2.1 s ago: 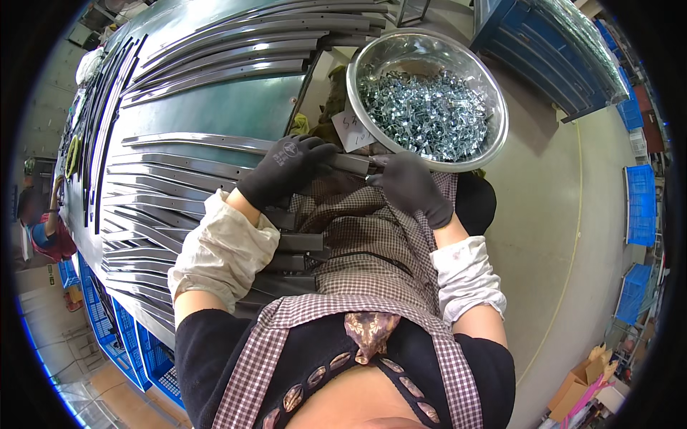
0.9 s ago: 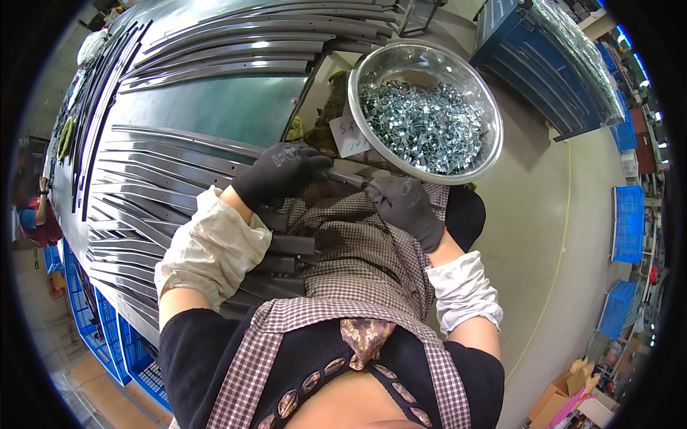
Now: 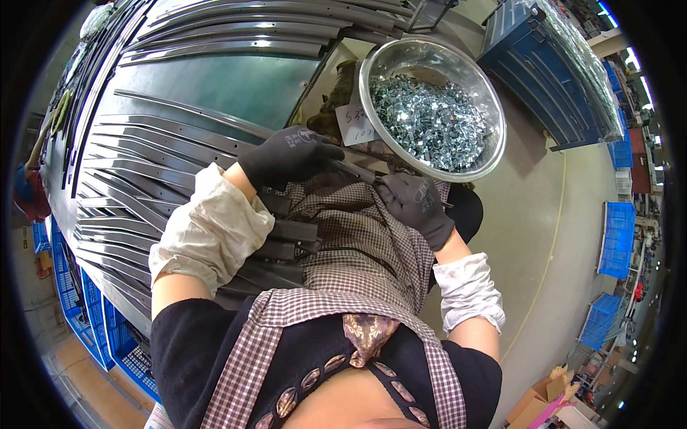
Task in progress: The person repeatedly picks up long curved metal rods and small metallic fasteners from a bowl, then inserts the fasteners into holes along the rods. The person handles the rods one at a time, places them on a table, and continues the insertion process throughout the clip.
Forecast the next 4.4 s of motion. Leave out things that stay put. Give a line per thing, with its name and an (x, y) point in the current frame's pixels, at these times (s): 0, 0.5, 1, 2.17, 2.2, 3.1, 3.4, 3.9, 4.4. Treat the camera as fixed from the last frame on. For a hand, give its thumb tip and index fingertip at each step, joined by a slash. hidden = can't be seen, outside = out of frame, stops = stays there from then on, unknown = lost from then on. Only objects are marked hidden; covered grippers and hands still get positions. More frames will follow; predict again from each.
long curved dark metal rod: (249, 128) (242, 116) (237, 113) (205, 121) (209, 121) (212, 119) (206, 116) stops
long curved dark metal rod: (215, 48) (215, 48) (215, 48) (215, 48) (215, 48) (215, 48) (212, 51) (243, 77) (246, 82)
slim metal hand tool: hidden hidden hidden hidden hidden (509, 132) (503, 151) (423, 122) (399, 118)
small silver fastener clip: hidden hidden hidden hidden hidden (507, 124) (486, 140) (396, 113) (379, 119)
left hand: (327, 164)/(336, 154) (321, 150)/(333, 129) (316, 147)/(322, 133) (268, 129)/(261, 131) (268, 127)/(260, 130) (263, 116)/(258, 115) (274, 65)/(276, 43) (318, 96)/(323, 82) (331, 103)/(342, 84)
right hand: (381, 189)/(385, 183) (417, 145)/(421, 144) (409, 135)/(412, 138) (449, 121)/(450, 129) (453, 120)/(452, 128) (507, 136)/(503, 139) (490, 153)/(482, 155) (410, 122)/(402, 129) (392, 129)/(385, 129)

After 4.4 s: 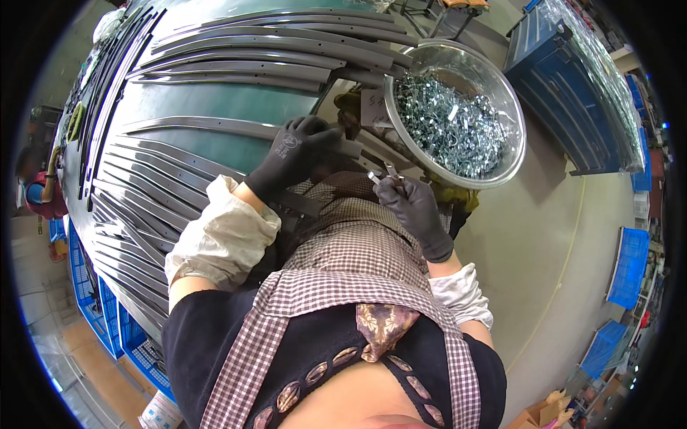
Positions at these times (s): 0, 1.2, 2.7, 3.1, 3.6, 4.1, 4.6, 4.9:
long curved dark metal rod: (242, 127) (254, 135) (241, 155) (225, 158) stops
long curved dark metal rod: hidden (231, 78) (231, 78) (221, 77) (229, 88) (252, 124) (242, 123) (240, 122)
slim metal hand tool: (394, 176) (380, 168) hidden hidden hidden (490, 157) (465, 163) (395, 165)
small silver fastener clip: hidden hidden hidden hidden hidden hidden (462, 131) (427, 150)
left hand: (326, 152)/(338, 133) (332, 168)/(343, 139) (321, 183)/(328, 171) (278, 85)/(278, 60) (281, 109)/(287, 89) (319, 143)/(329, 125) (306, 143)/(324, 125) (344, 190)/(349, 177)
right hand: (384, 189)/(378, 187) (378, 184)/(381, 157) (396, 180)/(403, 176) (432, 145)/(446, 142) (445, 137)/(450, 138) (488, 127)/(481, 128) (472, 132)/(461, 129) (393, 169)/(386, 168)

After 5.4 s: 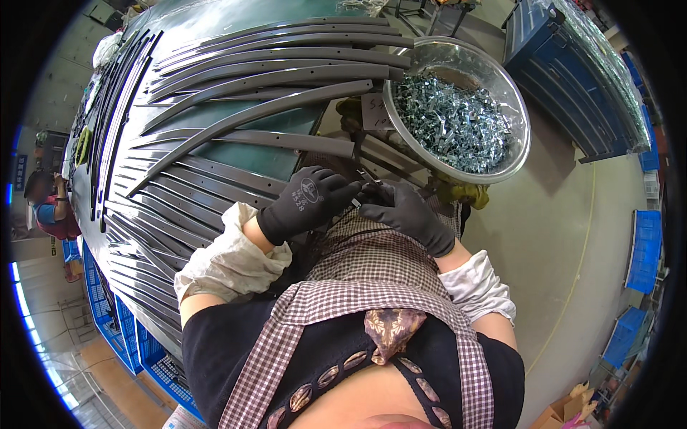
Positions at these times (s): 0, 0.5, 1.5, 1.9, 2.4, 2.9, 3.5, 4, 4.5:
long curved dark metal rod: (242, 136) (246, 135) (252, 140) (246, 138) (231, 156) stops
long curved dark metal rod: (242, 116) (242, 116) (242, 116) (242, 116) (242, 116) (231, 126) (70, 112) (214, 117) (273, 125)
slim metal hand tool: (372, 183) (377, 165) (384, 171) hidden hidden hidden hidden (476, 163) (468, 171)
small silver fastener clip: (355, 203) (369, 177) (375, 168) hidden hidden hidden hidden hidden hidden
left hand: (343, 200)/(358, 187) (325, 155)/(337, 129) (326, 163)/(345, 144) (328, 164)/(346, 147) (259, 143)/(259, 146) (260, 129)/(261, 109) (119, 45)/(115, 46) (135, 105)/(134, 117) (212, 114)/(206, 105)
right hand: (360, 212)/(355, 195) (374, 179)/(376, 155) (380, 178)/(382, 174) (371, 177)/(378, 173) (442, 131)/(451, 124) (440, 126)/(445, 115) (443, 122)/(444, 120) (462, 128)/(457, 125) (460, 148)/(455, 146)

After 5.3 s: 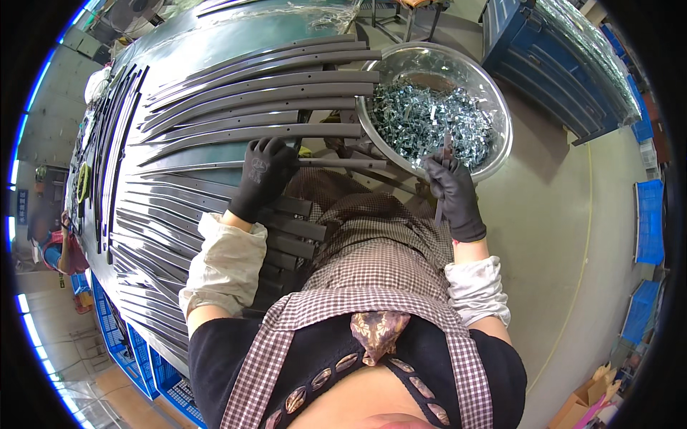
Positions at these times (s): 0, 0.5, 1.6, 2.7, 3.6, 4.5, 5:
slim metal hand tool: (443, 177) hidden hidden (395, 183) (397, 188) hidden hidden
left hand: (290, 171)/(296, 149) (293, 174)/(300, 152) (356, 209)/(348, 203) (336, 185)/(339, 161) (334, 186)/(340, 161) (331, 182)/(334, 169) (334, 186)/(346, 165)
right hand: (425, 167)/(423, 163) (416, 176)/(414, 177) (369, 228)/(373, 193) (402, 188)/(400, 179) (396, 195)/(395, 192) (386, 193)/(382, 182) (415, 194)/(417, 188)

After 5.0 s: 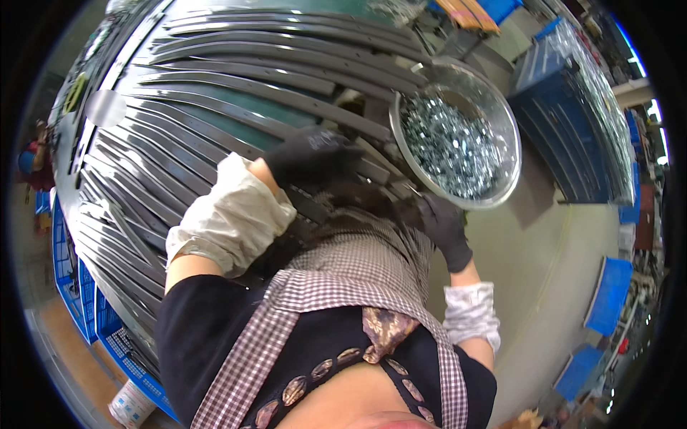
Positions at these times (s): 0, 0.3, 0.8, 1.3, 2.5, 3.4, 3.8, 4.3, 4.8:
long curved dark metal rod: (263, 123) (230, 148) (212, 131) stops
long curved dark metal rod: (263, 91) (263, 91) (252, 86) (262, 72) (264, 75) (295, 87) (303, 88) (303, 86) (304, 99)
long curved dark metal rod: (238, 71) (238, 71) (238, 71) (238, 71) (251, 58) (266, 53) stops
small silver fastener clip: hidden hidden hidden hidden hidden (415, 161) (383, 176) (399, 175) hidden
left hand: (345, 170)/(364, 153) (327, 212)/(349, 190) (271, 79)/(236, 61) (312, 49)/(280, 30) (310, 79)/(291, 57) (335, 121)/(348, 105) (371, 179)/(380, 171) (367, 145)/(383, 118) (357, 152)/(370, 132)
right hand: (420, 204)/(422, 199) (431, 196)/(433, 196) (428, 197)/(429, 191) (462, 165)/(466, 159) (474, 138)/(473, 140) (425, 185)/(427, 170) (383, 192)/(386, 176) (400, 177)/(404, 161) (397, 168)/(399, 154)

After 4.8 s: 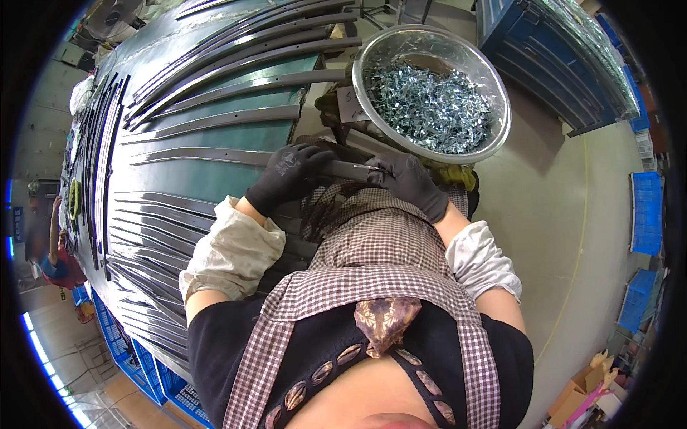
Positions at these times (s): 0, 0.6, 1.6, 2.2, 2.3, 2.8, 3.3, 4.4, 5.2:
long curved dark metal rod: (252, 158) (246, 155) (225, 169) (213, 195) stops
long curved dark metal rod: (213, 120) (213, 120) (213, 120) (208, 124) (221, 130) (240, 153) (241, 150) (253, 154) (253, 154)
left hand: (326, 179)/(330, 155) (326, 171)/(332, 145) (259, 170)/(257, 154) (270, 124)/(274, 106) (283, 134)/(288, 115) (326, 162)/(338, 143) (330, 167)/(341, 154) (329, 422)/(467, 394) (425, 419)/(467, 402)
right hand: (371, 178)/(368, 164) (393, 181)/(392, 176) (432, 133)/(440, 115) (434, 131)/(439, 124) (434, 130)/(440, 126) (440, 125)/(444, 126) (421, 133)/(432, 126) (450, 120)/(444, 123) (433, 141)/(432, 139)

